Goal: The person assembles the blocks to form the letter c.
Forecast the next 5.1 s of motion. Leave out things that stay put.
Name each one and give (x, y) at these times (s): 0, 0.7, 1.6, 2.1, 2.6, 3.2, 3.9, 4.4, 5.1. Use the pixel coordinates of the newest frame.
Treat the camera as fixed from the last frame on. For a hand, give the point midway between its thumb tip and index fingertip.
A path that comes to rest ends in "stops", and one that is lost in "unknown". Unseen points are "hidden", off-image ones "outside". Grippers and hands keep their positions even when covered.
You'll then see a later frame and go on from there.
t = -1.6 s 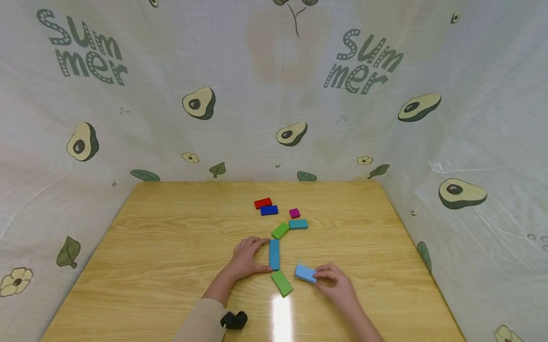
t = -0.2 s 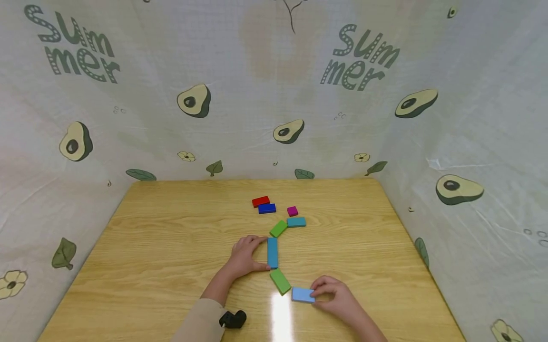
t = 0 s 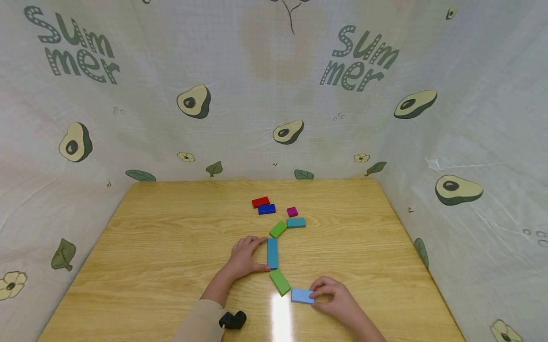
left hand: (270, 256) (269, 256) (269, 255) (280, 270) (286, 289) (287, 291) (288, 291) (288, 290) (274, 260)
right hand: (313, 308) (311, 309) (312, 309) (313, 307) (310, 305) (305, 302) (306, 298) (305, 296) (307, 291)

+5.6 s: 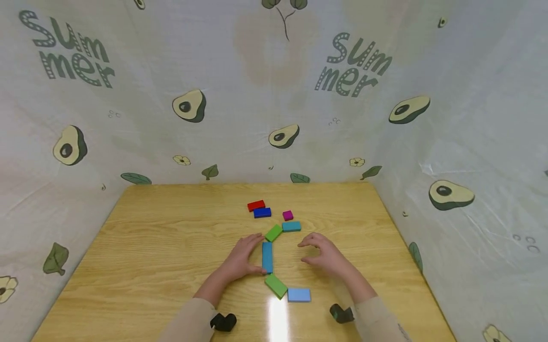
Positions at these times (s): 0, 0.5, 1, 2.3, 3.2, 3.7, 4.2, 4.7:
dark blue rectangular block: (262, 213) (262, 213) (262, 213) (262, 213) (283, 213) (297, 216) (307, 221) (312, 226)
right hand: (302, 256) (287, 231) (273, 220) (269, 217) (291, 217) (306, 220) (317, 225) (321, 232)

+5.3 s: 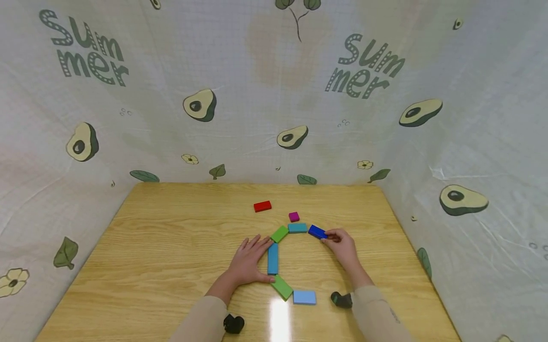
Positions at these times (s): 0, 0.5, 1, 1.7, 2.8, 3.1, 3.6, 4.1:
right hand: (326, 239) (326, 240) (325, 241) (324, 242) (308, 220) (294, 213) (279, 209) (270, 206)

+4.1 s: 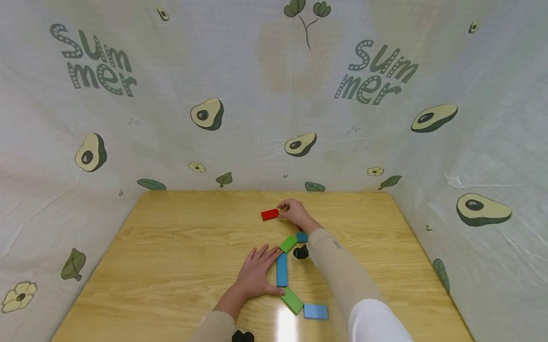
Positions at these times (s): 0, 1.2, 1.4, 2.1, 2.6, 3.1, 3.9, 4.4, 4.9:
red rectangular block: (271, 215) (275, 214) (279, 215) (294, 227) (305, 245) (319, 263) (334, 282) (338, 289) (341, 296)
right hand: (278, 214) (280, 215) (285, 216) (301, 229) (313, 246) (326, 266) (342, 285) (346, 292) (349, 299)

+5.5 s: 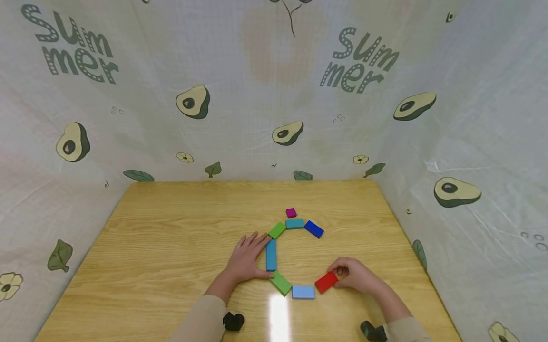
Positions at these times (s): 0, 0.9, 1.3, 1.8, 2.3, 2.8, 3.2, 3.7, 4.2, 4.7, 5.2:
right hand: (333, 284) (334, 293) (333, 292) (333, 291) (332, 290) (332, 289) (332, 286) (323, 251) (310, 229) (298, 216) (292, 213)

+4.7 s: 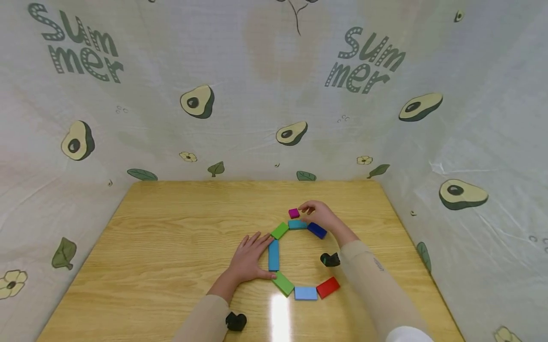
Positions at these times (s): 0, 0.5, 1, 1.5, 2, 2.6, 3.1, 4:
small magenta square block: (294, 213) (293, 213) (294, 210) (294, 210) (302, 214) (309, 230) (319, 242) (339, 257)
right hand: (301, 216) (295, 214) (290, 215) (291, 214) (299, 218) (307, 235) (316, 246) (338, 263)

